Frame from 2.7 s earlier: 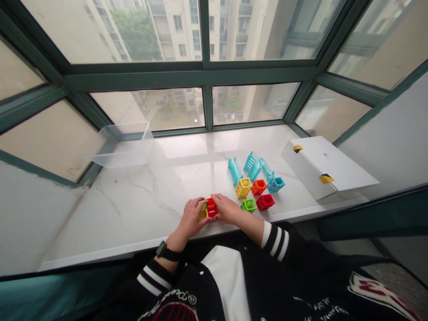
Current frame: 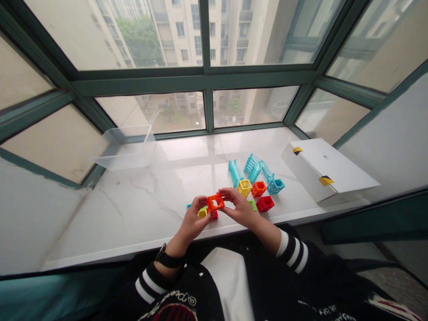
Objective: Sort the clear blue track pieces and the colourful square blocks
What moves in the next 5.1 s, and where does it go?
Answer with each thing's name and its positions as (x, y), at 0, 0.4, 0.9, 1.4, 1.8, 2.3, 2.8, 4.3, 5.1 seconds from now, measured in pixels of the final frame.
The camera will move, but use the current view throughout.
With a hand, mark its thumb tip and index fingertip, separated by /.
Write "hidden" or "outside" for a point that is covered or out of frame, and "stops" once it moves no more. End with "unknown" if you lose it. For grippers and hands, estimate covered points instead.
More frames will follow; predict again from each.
orange square block: (215, 202) (217, 203) (232, 198) (273, 190) (266, 184) (262, 183) stops
left hand: (214, 212)/(209, 201) (216, 212)/(212, 201) (230, 208)/(227, 197) (229, 206)/(231, 195) (222, 209)/(223, 199) (211, 206)/(212, 198) (209, 207)/(209, 200) (191, 217)/(190, 207) (190, 212)/(194, 208)
right hand: (219, 208)/(219, 192) (222, 207)/(219, 194) (227, 210)/(230, 186) (267, 198)/(275, 179) (261, 189)/(267, 176) (258, 189)/(262, 176) (258, 190)/(260, 179) (261, 185)/(263, 172) (204, 230)/(195, 218)

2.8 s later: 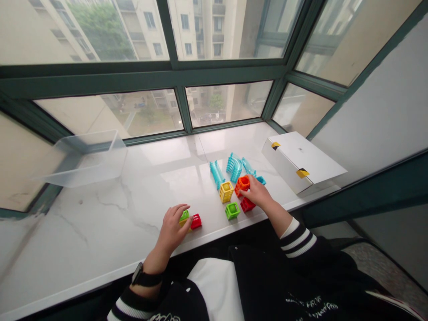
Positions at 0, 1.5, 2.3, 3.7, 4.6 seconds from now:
blue square block: (170, 221) (170, 221) (174, 218) (162, 215) (189, 217)
left hand: (190, 217)/(191, 208) (172, 231)/(171, 219) (172, 225)/(176, 219) (161, 223)/(152, 214) (188, 226)/(182, 210)
right hand: (241, 191)/(242, 179) (242, 187)/(242, 173) (188, 241)/(177, 230) (187, 235)/(178, 218) (195, 219)/(189, 205)

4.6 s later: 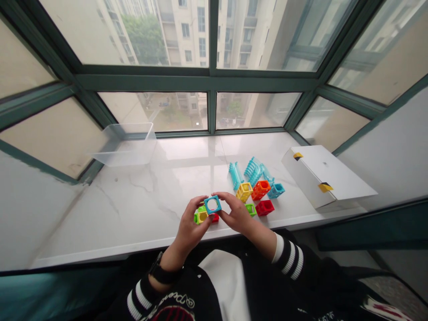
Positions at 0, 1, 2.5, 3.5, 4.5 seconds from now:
blue square block: (213, 205) (259, 194) (280, 186) stops
left hand: (210, 214)/(206, 198) (225, 212)/(226, 195) (201, 214)/(200, 206) (198, 215)/(199, 206) (194, 228)/(198, 214)
right hand: (216, 209)/(213, 195) (252, 203)/(261, 183) (274, 189)/(281, 179) (274, 190)/(283, 180) (230, 212)/(222, 206)

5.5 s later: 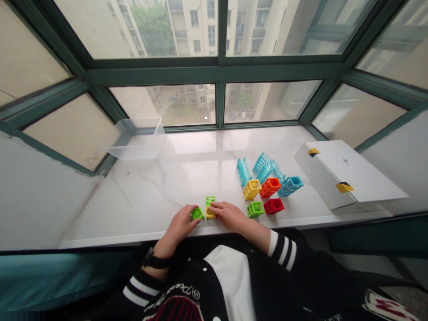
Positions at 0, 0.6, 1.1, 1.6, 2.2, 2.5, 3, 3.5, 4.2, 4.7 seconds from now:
green square block: (197, 214) (198, 200) (212, 201) (220, 203) (262, 198) (267, 202) (265, 202) (259, 204) stops
left hand: (198, 219)/(198, 208) (199, 208)/(194, 198) (210, 209)/(208, 196) (218, 211)/(216, 198) (246, 217)/(246, 200) (250, 217)/(250, 201) (253, 215)/(253, 203) stops
right hand: (217, 215)/(207, 209) (218, 211)/(210, 200) (219, 205)/(217, 191) (224, 208)/(221, 191) (263, 204)/(264, 191) (271, 206)/(270, 194) (269, 207)/(269, 196) (264, 208)/(262, 198) stops

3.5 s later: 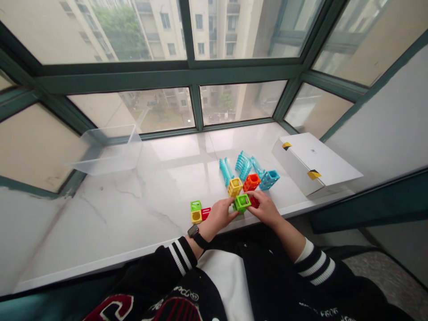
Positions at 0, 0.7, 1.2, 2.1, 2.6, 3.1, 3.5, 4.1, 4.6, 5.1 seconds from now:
left hand: (239, 213)/(238, 202) (239, 212)/(238, 202) (239, 213)/(238, 202) (240, 212)/(237, 202) (239, 211)/(236, 201) (237, 212)/(235, 199) (188, 207)/(187, 201) (187, 213)/(193, 206) (189, 216)/(198, 209) (190, 216)/(195, 210)
right hand: (248, 205)/(245, 196) (247, 205)/(245, 196) (247, 205)/(245, 196) (246, 207)/(244, 196) (246, 209)/(244, 197) (246, 209)/(245, 197) (246, 208)/(243, 191) (218, 219)/(210, 214) (206, 228)/(198, 220) (208, 228)/(197, 219)

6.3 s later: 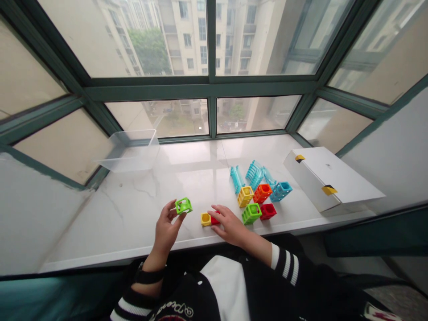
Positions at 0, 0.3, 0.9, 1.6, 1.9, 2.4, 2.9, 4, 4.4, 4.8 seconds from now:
green square block: (183, 206) (198, 206) (186, 212) stops
red square block: (215, 218) (215, 218) (215, 218) (217, 218) (213, 216) (216, 214) (228, 209) (272, 206) stops
left hand: (185, 212)/(177, 202) (196, 211)/(193, 201) (189, 219)/(186, 204) (203, 219)/(206, 209) (202, 218)/(205, 206) (214, 224)/(210, 209) (224, 220)/(217, 209) (195, 214)/(194, 208) stops
right hand: (214, 228)/(207, 213) (215, 221)/(211, 206) (219, 223)/(213, 211) (220, 225)/(215, 215) (219, 225)/(215, 208) (220, 223)/(217, 204) (223, 224)/(224, 197) (267, 212)/(272, 200) (266, 214)/(270, 201) (265, 213)/(269, 204)

